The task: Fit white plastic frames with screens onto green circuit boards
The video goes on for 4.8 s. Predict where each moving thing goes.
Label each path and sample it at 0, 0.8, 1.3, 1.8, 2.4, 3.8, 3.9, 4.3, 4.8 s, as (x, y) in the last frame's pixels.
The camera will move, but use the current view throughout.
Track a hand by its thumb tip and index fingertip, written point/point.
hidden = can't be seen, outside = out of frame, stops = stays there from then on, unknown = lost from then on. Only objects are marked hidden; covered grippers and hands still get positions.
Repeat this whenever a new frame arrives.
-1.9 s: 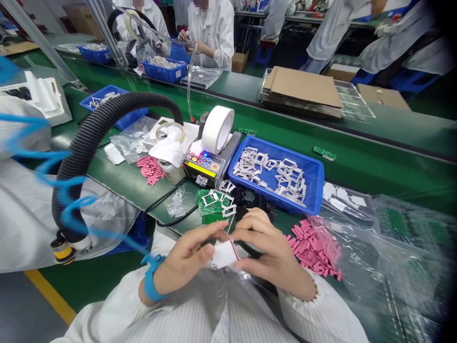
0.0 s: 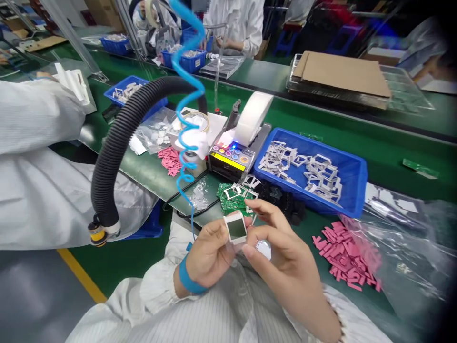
white plastic frame with screen: (236, 228) (240, 220) (211, 212) (205, 220) (246, 233) hidden hidden hidden hidden
green circuit board: hidden hidden (239, 215) (235, 214) (276, 253) (287, 228) (289, 223) (374, 174) (381, 170)
white plastic frame with screen: hidden hidden hidden hidden hidden hidden hidden (273, 242) (250, 244)
left hand: (231, 227)/(241, 218) (236, 218)/(242, 210) (207, 212)/(212, 206) (203, 223)/(205, 209) (247, 234)/(251, 213) (273, 239)/(275, 224) (276, 236)/(273, 220) (280, 219)/(274, 201) (254, 256)/(258, 239)
right hand: (244, 240)/(246, 251) (246, 219)/(246, 206) (259, 222)/(257, 218) (243, 220)/(244, 219) (279, 265)/(264, 259) (271, 242)/(282, 229) (274, 243)/(279, 233) (345, 193)/(350, 194) (379, 150)/(387, 163)

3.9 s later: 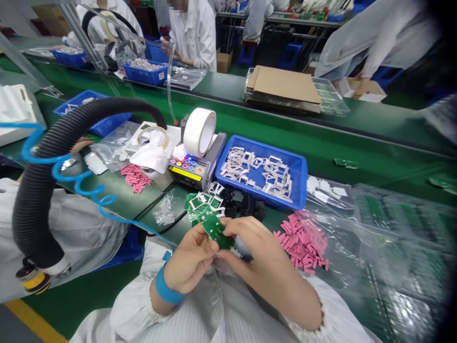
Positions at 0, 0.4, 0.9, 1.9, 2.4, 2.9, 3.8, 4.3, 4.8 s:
green circuit board: (216, 231) (278, 177) (310, 166) (318, 172) (318, 172) (318, 172) (318, 172) (318, 172) hidden
white plastic frame with screen: hidden (222, 248) (215, 250) (175, 250) (173, 245) (193, 262) (188, 275) hidden hidden
green circuit board: hidden hidden hidden (202, 223) (207, 228) (202, 266) (199, 275) (201, 269) (225, 232)
left hand: (219, 242)/(221, 226) (226, 224)/(225, 207) (218, 262)/(222, 244) (169, 254)/(182, 231) (168, 239)/(179, 232) (192, 249)/(210, 252) (190, 262)/(204, 264) (193, 257)/(212, 255) (220, 241)/(218, 213)
right hand: (221, 249)/(222, 239) (277, 192)/(280, 193) (310, 149)/(317, 159) (212, 226)/(212, 223) (213, 223)/(211, 222) (203, 243)/(204, 245) (201, 244)/(202, 250) (202, 241)/(197, 242) (226, 241)/(226, 236)

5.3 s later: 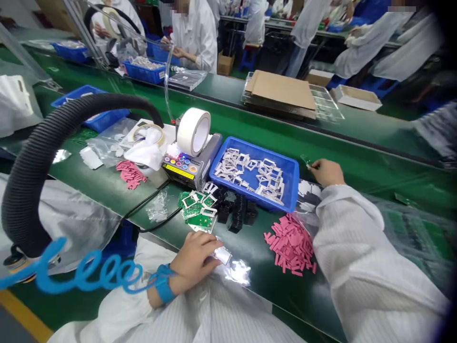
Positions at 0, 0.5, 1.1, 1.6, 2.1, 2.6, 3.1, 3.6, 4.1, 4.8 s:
green circuit board: (307, 162) (308, 166) (311, 176) (311, 176) (311, 176) (311, 176) (311, 176) (311, 176) hidden hidden
white plastic frame with screen: (223, 254) (217, 258) (160, 242) (167, 240) (185, 264) hidden hidden hidden hidden hidden
green circuit board: hidden (202, 225) (201, 226) (202, 230) (193, 259) (188, 256) (203, 232) (305, 146) (289, 153) (243, 174)
left hand: (222, 262)/(229, 247) (215, 267)/(218, 251) (154, 247)/(166, 229) (161, 242)/(174, 228) (182, 251)/(202, 253) (182, 246)/(200, 245) (206, 241)/(209, 227) (190, 222)/(192, 220) (173, 207)/(176, 205) (150, 212)/(155, 210)
right hand: (308, 152)/(314, 165) (275, 173)/(271, 169) (205, 232)/(207, 226) (216, 218)/(215, 223) (198, 223)/(199, 226) (198, 225)/(198, 231) (203, 250)/(204, 240) (303, 147)/(310, 156) (268, 167)/(265, 168) (186, 181)/(189, 184)

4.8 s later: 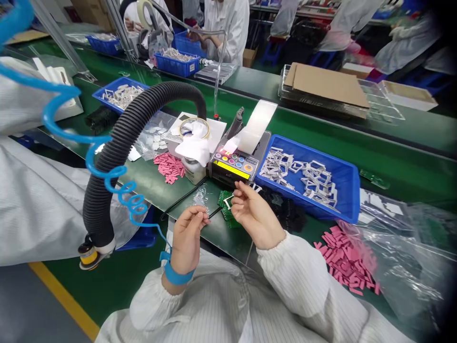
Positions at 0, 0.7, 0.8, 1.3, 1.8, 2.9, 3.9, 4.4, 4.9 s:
left hand: (202, 212)/(206, 210) (228, 177)/(226, 175) (228, 176)/(227, 175) (230, 178)/(231, 181) (197, 201)/(199, 201) (229, 177)/(229, 177) (196, 203)/(201, 198) (225, 185)/(226, 174) (231, 189)/(231, 177)
right hand: (236, 182)/(240, 185) (255, 207)/(260, 213) (257, 208)/(261, 214) (260, 212)/(263, 217) (257, 212)/(261, 218) (259, 218)/(262, 224) (252, 223)/(255, 235) (242, 231)/(241, 244) (243, 234)/(242, 243)

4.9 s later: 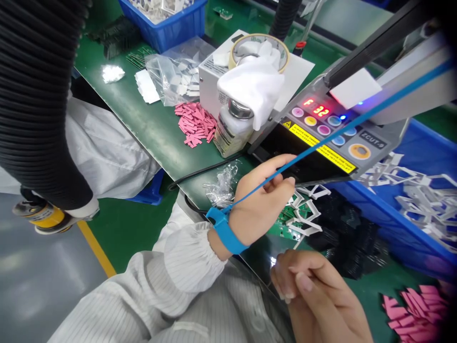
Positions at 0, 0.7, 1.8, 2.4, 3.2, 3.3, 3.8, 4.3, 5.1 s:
strip of clear tape: hidden hidden hidden (295, 172) (225, 177) (232, 173) (236, 174) (256, 174) (255, 161)
left hand: (295, 180)/(300, 160) (296, 165)/(292, 176) (221, 173)/(223, 171) (292, 168)/(279, 181) (222, 179)/(217, 177) (229, 183)/(233, 174) (236, 186)/(235, 189) (254, 179)/(252, 182) (251, 168)/(250, 171)
right hand: (298, 264)/(289, 275) (297, 265)/(287, 278) (331, 199)/(348, 148) (345, 207)/(362, 170) (310, 260)/(298, 244) (317, 271)/(302, 252) (294, 283)/(278, 277) (283, 285)/(267, 286) (279, 283)/(266, 283)

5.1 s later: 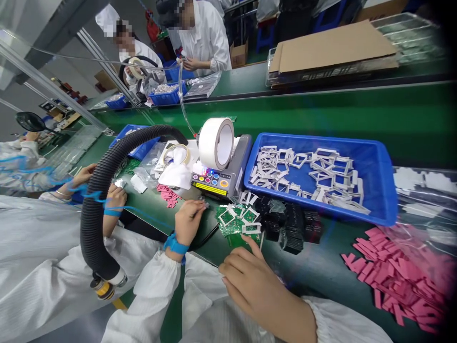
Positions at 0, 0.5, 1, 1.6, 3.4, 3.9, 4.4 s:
strip of clear tape: (204, 202) (189, 208) (181, 207) (188, 210) hidden hidden hidden
left hand: (203, 208)/(206, 209) (191, 212)/(193, 208) (185, 217)/(187, 214) (188, 215)/(188, 216) (138, 198)/(139, 194) (157, 197)/(138, 190) (223, 258)/(221, 237)
right hand: (227, 275)/(221, 279) (225, 279)/(221, 285) (224, 281)/(220, 288) (222, 282)/(217, 291) (227, 275)/(220, 282) (224, 281)/(216, 288) (304, 251)/(295, 247)

